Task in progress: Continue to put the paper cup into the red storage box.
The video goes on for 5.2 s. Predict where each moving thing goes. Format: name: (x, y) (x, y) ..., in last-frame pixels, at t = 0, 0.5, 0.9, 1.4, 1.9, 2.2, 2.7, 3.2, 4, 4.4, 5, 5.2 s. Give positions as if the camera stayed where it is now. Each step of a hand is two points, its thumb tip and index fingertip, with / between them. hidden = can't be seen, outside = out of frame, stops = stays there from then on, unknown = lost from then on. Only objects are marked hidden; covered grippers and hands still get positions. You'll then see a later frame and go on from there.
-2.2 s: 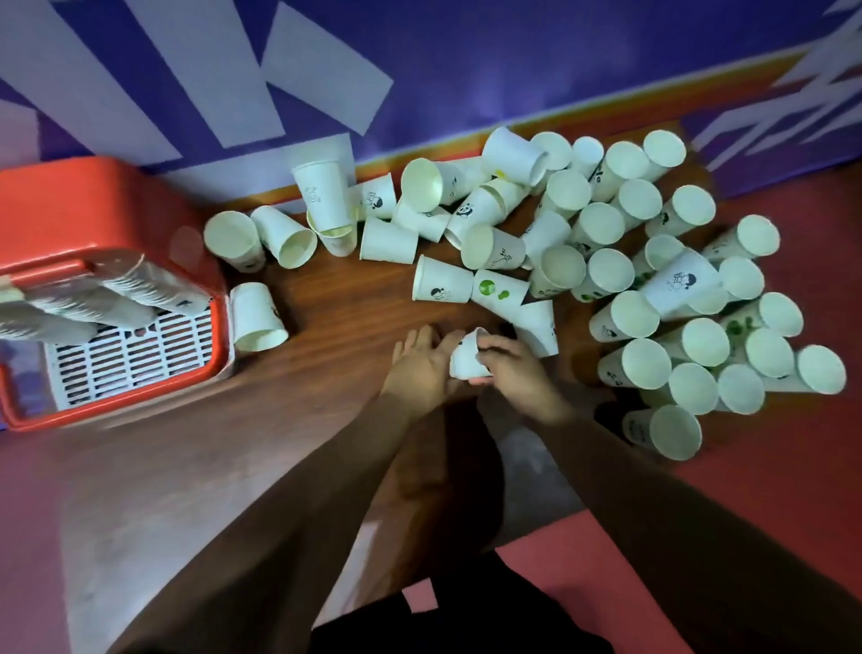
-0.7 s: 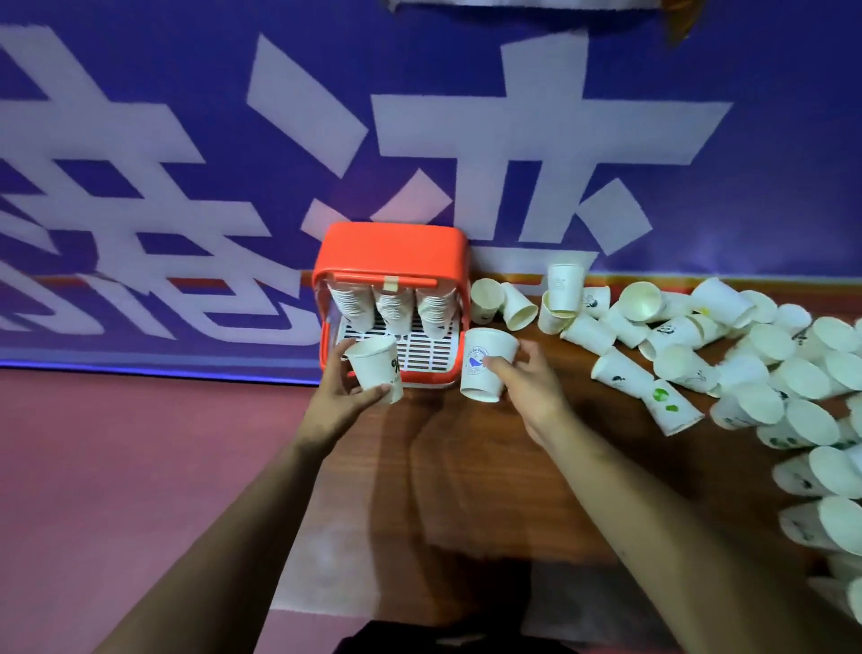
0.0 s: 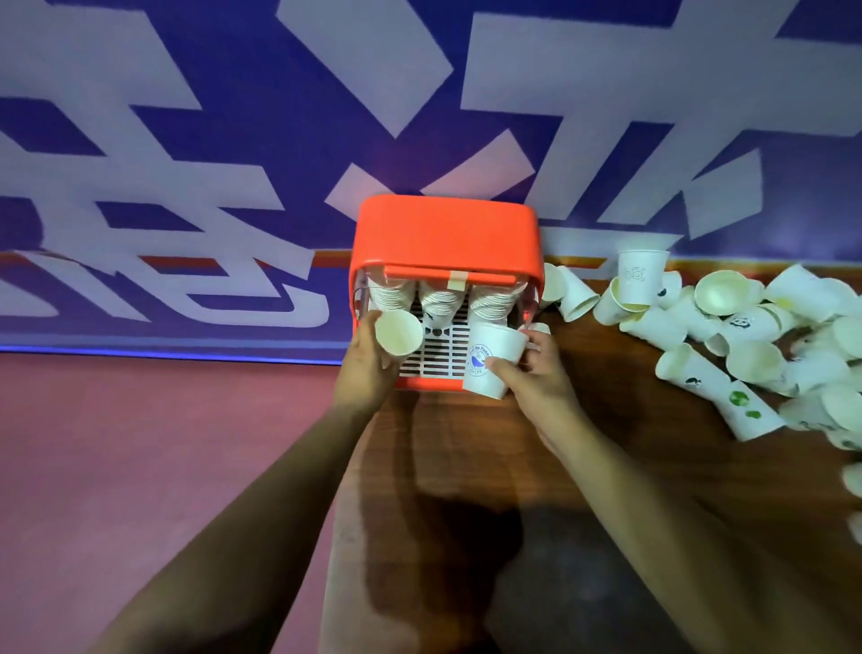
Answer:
white paper cup with dark print: (399, 334) (399, 350) (400, 348) (391, 355) hidden hidden hidden hidden hidden hidden hidden hidden
white paper cup with blue logo: (493, 360) (478, 362) (467, 357) (416, 321) (400, 346) (398, 347) (396, 349) (396, 349) (396, 349) (396, 349) hidden hidden
white paper cup with small dark print: (537, 332) (537, 332) (537, 332) (537, 332) (537, 332) (537, 332) (537, 332) (559, 353) (570, 378) (559, 359) (396, 331) (398, 341)
white paper cup with faint line drawing: (641, 276) (641, 276) (641, 276) (641, 276) (641, 276) (641, 276) (641, 276) (642, 275) (664, 288) (648, 330) (507, 350) (489, 346)
left hand: (400, 360)/(381, 313) (392, 362)/(378, 326) (370, 349)/(372, 326) (389, 327)/(378, 293) (393, 362)/(381, 324) (389, 363)/(376, 327) (550, 382)/(550, 360) (575, 369)/(554, 341) (550, 380)/(578, 356) (567, 384)/(551, 331) (412, 356)/(378, 308) (419, 373)/(376, 312)
right hand: (486, 362)/(514, 333) (471, 365)/(498, 333) (459, 361)/(488, 328) (410, 356)/(429, 302) (402, 366)/(409, 326) (408, 374)/(425, 326) (603, 362)/(602, 344) (648, 287)/(681, 274) (660, 294)/(681, 283) (649, 339)/(669, 306) (503, 363)/(524, 313) (483, 360)/(504, 312)

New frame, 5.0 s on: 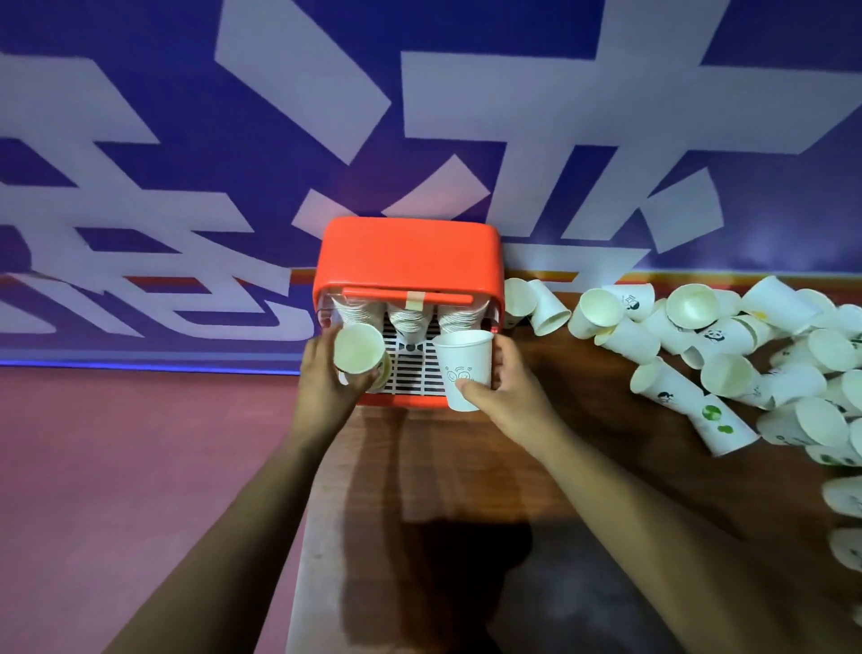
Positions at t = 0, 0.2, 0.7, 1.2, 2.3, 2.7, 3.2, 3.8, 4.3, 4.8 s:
white paper cup with small dark print: (358, 351) (362, 359) (345, 373) hidden hidden hidden hidden hidden hidden hidden
white paper cup with faint line drawing: (465, 368) (447, 365) (356, 333) (354, 346) (356, 360) (356, 360) (356, 360) (356, 360) hidden hidden
white paper cup with black cartoon: (665, 386) (665, 386) (665, 386) (665, 386) (665, 386) (672, 387) (669, 393) (539, 376) (345, 347) (356, 357)
white paper cup with green logo: (721, 425) (721, 425) (721, 425) (721, 425) (721, 425) (709, 418) (699, 424) (617, 388) (492, 368) (428, 343)
left hand: (375, 375)/(342, 327) (383, 390)/(342, 331) (348, 348)/(336, 310) (348, 369)/(337, 323) (521, 423)/(518, 403) (675, 404)/(655, 396) (677, 394)/(659, 404) (564, 393)/(531, 358) (373, 363)/(333, 336) (371, 383)/(336, 334)
right hand: (457, 382)/(481, 332) (439, 380)/(462, 331) (351, 364)/(362, 305) (357, 371)/(370, 332) (650, 414)/(661, 388) (729, 437)/(753, 418) (722, 443)/(737, 427) (636, 398)/(655, 387) (499, 382)/(512, 356) (428, 367)/(448, 319)

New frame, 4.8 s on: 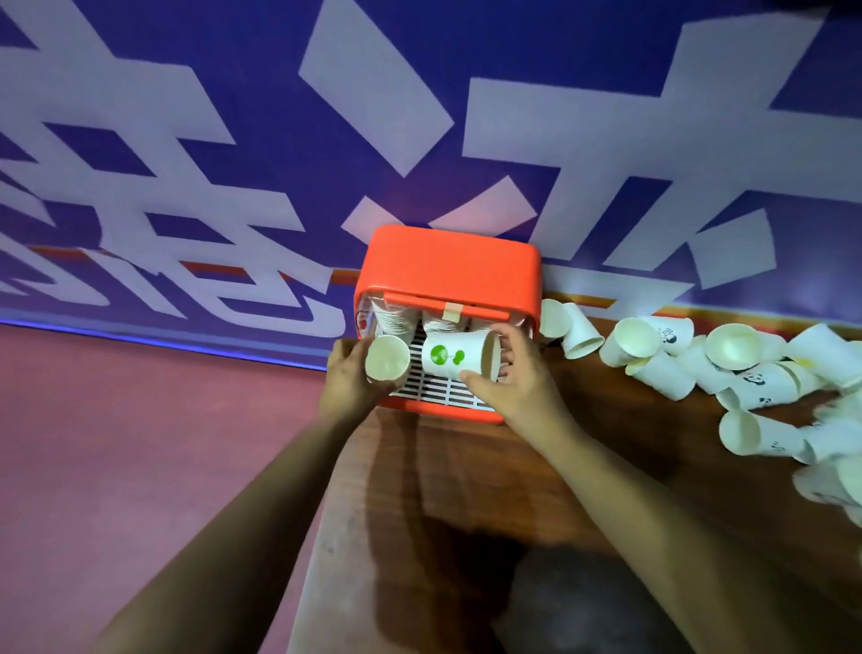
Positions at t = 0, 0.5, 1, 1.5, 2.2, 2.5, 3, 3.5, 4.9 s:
white paper cup with green logo: (461, 355) (397, 356) (398, 366) (383, 363) (386, 366) (386, 366) (386, 366) (386, 366) hidden
white paper cup with yellowish print: (629, 342) (629, 342) (629, 342) (629, 342) (629, 342) (629, 342) (629, 357) (541, 378) (366, 373)
white paper cup with black marking: (663, 375) (663, 375) (663, 375) (663, 375) (663, 375) (663, 375) (650, 371) (621, 388) (388, 344)
left hand: (399, 387)/(371, 336) (359, 351)/(370, 350) (367, 363)/(378, 350) (363, 361)/(364, 348) (647, 404)/(634, 370) (638, 361)/(613, 337) (639, 374)/(627, 372) (556, 399)/(522, 350) (355, 349)/(353, 328)
right hand: (460, 378)/(484, 334) (383, 383)/(406, 332) (389, 393)/(408, 345) (417, 394)/(436, 356) (734, 422)/(750, 399) (732, 419)/(743, 396) (660, 385)/(673, 360) (623, 393)/(643, 353) (378, 363)/(400, 316)

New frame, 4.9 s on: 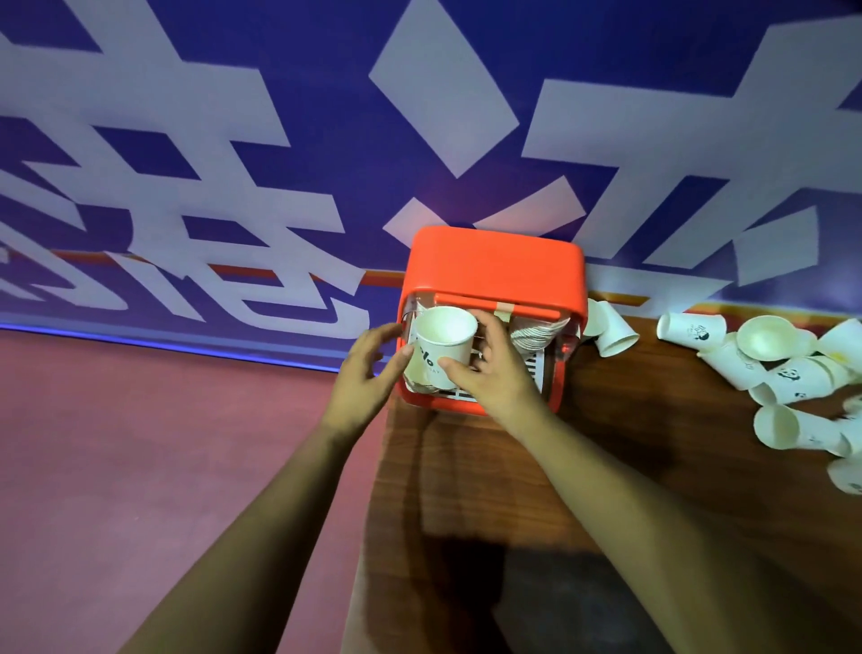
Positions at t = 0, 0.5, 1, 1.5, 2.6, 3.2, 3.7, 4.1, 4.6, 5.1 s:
white paper cup with black marking: (444, 344) (433, 352) (431, 362) (431, 362) (431, 362) (431, 362) hidden hidden hidden hidden
white paper cup: (593, 318) (593, 318) (593, 318) (593, 318) (631, 351) (556, 377) (431, 343) (439, 354) (423, 367) hidden
white paper cup with small print: (616, 329) (616, 329) (616, 329) (616, 329) (659, 348) (635, 377) (543, 357) (519, 355) (455, 346) (432, 359)
left hand: (411, 350)/(406, 329) (425, 372)/(413, 331) (417, 383)/(404, 348) (590, 432)/(583, 405) (633, 365)/(623, 361) (570, 392)/(548, 341) (453, 360)/(410, 322) (452, 379)/(426, 334) (409, 365)/(408, 349) (417, 370)/(415, 346)
right hand: (439, 363)/(457, 316) (432, 381)/(447, 332) (457, 386)/(470, 343) (656, 395)/(658, 370) (662, 356)/(674, 337) (639, 388)/(666, 349) (543, 371)/(570, 332) (518, 366)/(545, 329) (446, 365)/(467, 317) (425, 384)/(438, 329)

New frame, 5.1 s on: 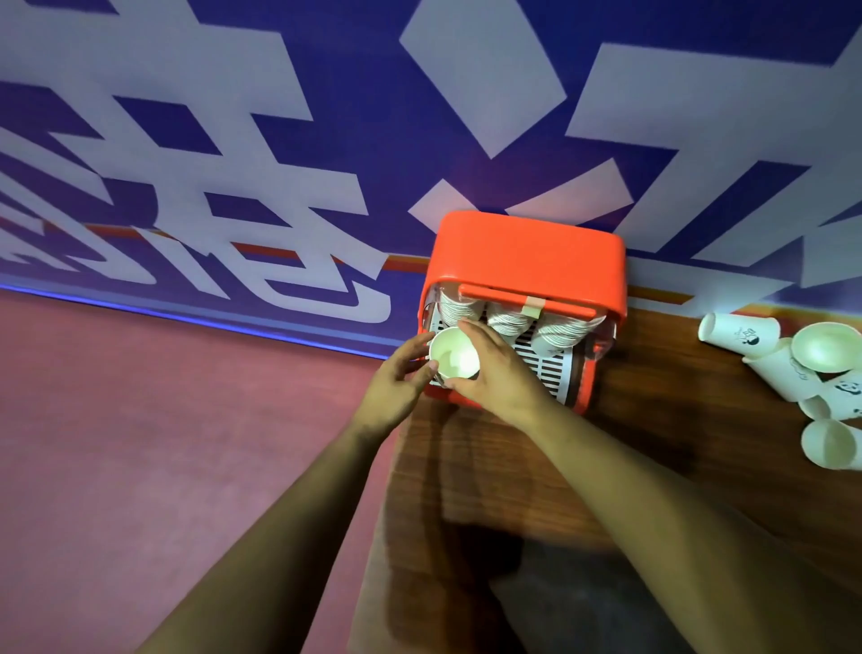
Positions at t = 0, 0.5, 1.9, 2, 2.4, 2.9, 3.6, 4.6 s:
white paper cup with line drawing: (832, 445) (832, 445) (840, 445) (830, 443) (806, 439) (723, 403) (431, 341) hidden
white paper cup with dark lettering: hidden hidden outside outside outside outside (608, 390) (464, 342)
left hand: (438, 364)/(436, 338) (429, 361)/(428, 341) outside outside outside/(844, 428) (825, 446)/(757, 407) (478, 367)/(423, 328) (431, 341)/(439, 336)
right hand: (446, 379)/(462, 321) (453, 388)/(481, 331) outside outside outside outside (610, 413)/(639, 364) (454, 370)/(471, 306)

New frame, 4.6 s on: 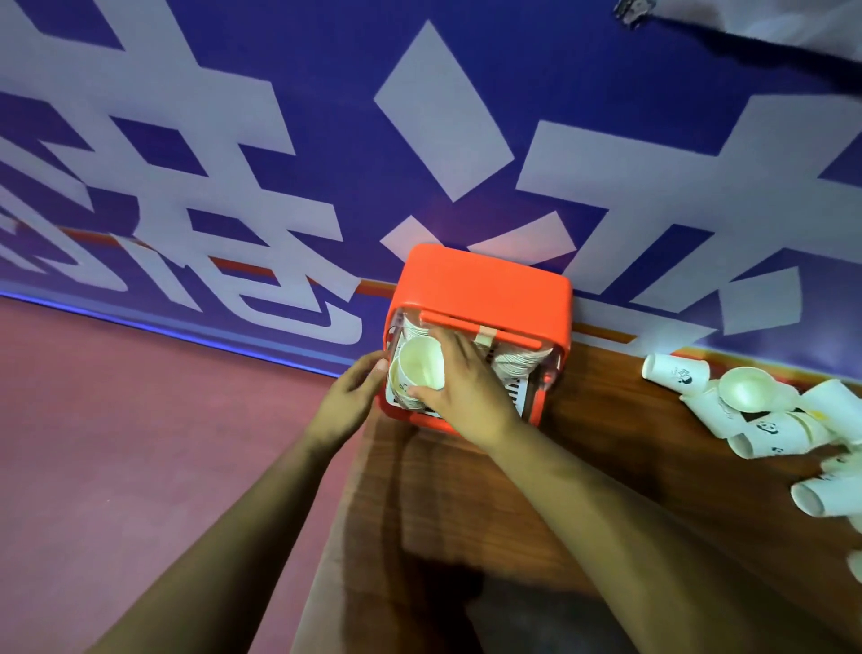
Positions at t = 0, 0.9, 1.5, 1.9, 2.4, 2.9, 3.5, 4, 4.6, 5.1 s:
white paper cup with dark logo: (826, 495) (826, 495) (826, 495) (826, 495) (839, 494) (803, 489) (696, 462) (461, 413) (414, 365) (408, 377)
white paper cup with green logo: outside outside outside outside outside (856, 551) (748, 471) (545, 423) (510, 377) (435, 340)
left hand: (389, 362)/(398, 357) (382, 373)/(381, 364) (549, 482)/(536, 472) (797, 496)/(771, 469) outside/(849, 486) (838, 526)/(809, 482) (739, 526)/(700, 448) (482, 434)/(462, 392) (425, 385)/(404, 333) (410, 403)/(397, 348)
right hand: (409, 389)/(428, 331) (432, 414)/(443, 373) (684, 494)/(696, 464) outside outside outside (818, 497)/(837, 504) (562, 429)/(577, 427) (511, 370)/(528, 361) (415, 363)/(441, 317)

